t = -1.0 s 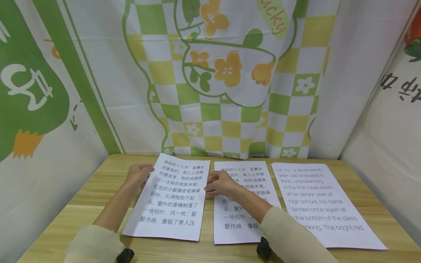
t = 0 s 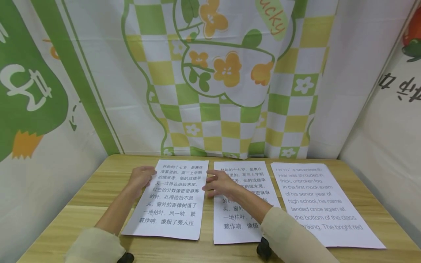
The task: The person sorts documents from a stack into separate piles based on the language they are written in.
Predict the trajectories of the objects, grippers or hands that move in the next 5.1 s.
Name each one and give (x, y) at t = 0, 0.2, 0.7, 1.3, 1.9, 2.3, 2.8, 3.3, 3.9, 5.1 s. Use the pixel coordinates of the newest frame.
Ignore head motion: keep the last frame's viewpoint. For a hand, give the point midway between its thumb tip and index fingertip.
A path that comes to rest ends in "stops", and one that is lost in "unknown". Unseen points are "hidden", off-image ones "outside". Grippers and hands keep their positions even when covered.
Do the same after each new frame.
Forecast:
left hand: (151, 170) (157, 168) (179, 165) (199, 170) (203, 172) (203, 173) (205, 174) (205, 173) (206, 171) (210, 176)
right hand: (200, 179) (201, 179) (219, 172) (246, 170) (265, 170) (265, 172) (266, 171) (267, 171) (266, 171) (264, 175)

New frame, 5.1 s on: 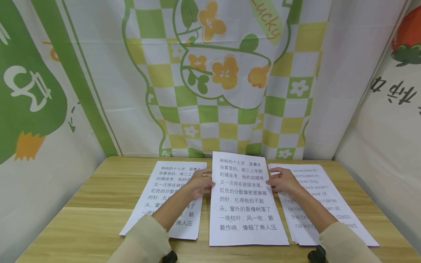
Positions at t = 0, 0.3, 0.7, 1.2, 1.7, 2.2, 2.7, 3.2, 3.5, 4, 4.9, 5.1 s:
white sheet with Chinese text: (244, 196) (243, 196) (243, 197) (240, 192) (231, 189) (216, 189) (203, 189) (188, 193) (180, 194) (173, 196) stops
left hand: (209, 177) (208, 176) (207, 176) (204, 170) (197, 166) (183, 165) (173, 165) (159, 169) (153, 170) (146, 173) (143, 174) (142, 174)
right hand: (261, 175) (262, 177) (261, 177) (260, 171) (252, 166) (239, 166) (227, 167) (214, 172) (207, 174) (201, 178) stops

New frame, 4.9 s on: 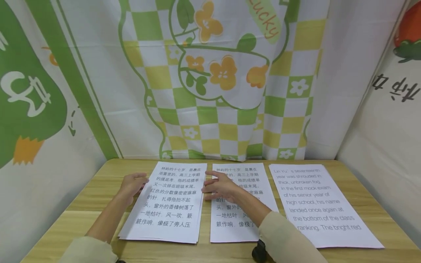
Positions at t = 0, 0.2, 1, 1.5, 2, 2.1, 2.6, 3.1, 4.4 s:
left hand: (143, 176) (143, 177) (149, 174) (170, 168) (189, 174) (192, 175) (197, 172) (201, 171) (201, 172)
right hand: (199, 180) (199, 180) (198, 180) (210, 177) (232, 176) (236, 174) (253, 172) (258, 172) (261, 171)

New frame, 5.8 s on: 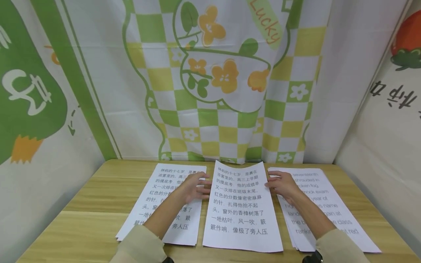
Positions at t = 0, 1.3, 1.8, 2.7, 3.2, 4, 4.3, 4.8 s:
white sheet with Chinese text: (241, 205) (241, 206) (239, 205) (226, 198) (215, 199) (197, 199) (189, 200) (178, 198)
left hand: (202, 175) (207, 179) (206, 178) (190, 174) (182, 175) (168, 173) (161, 173) (150, 174)
right hand: (259, 177) (258, 181) (257, 180) (247, 175) (238, 177) (224, 179) (217, 181) (207, 184)

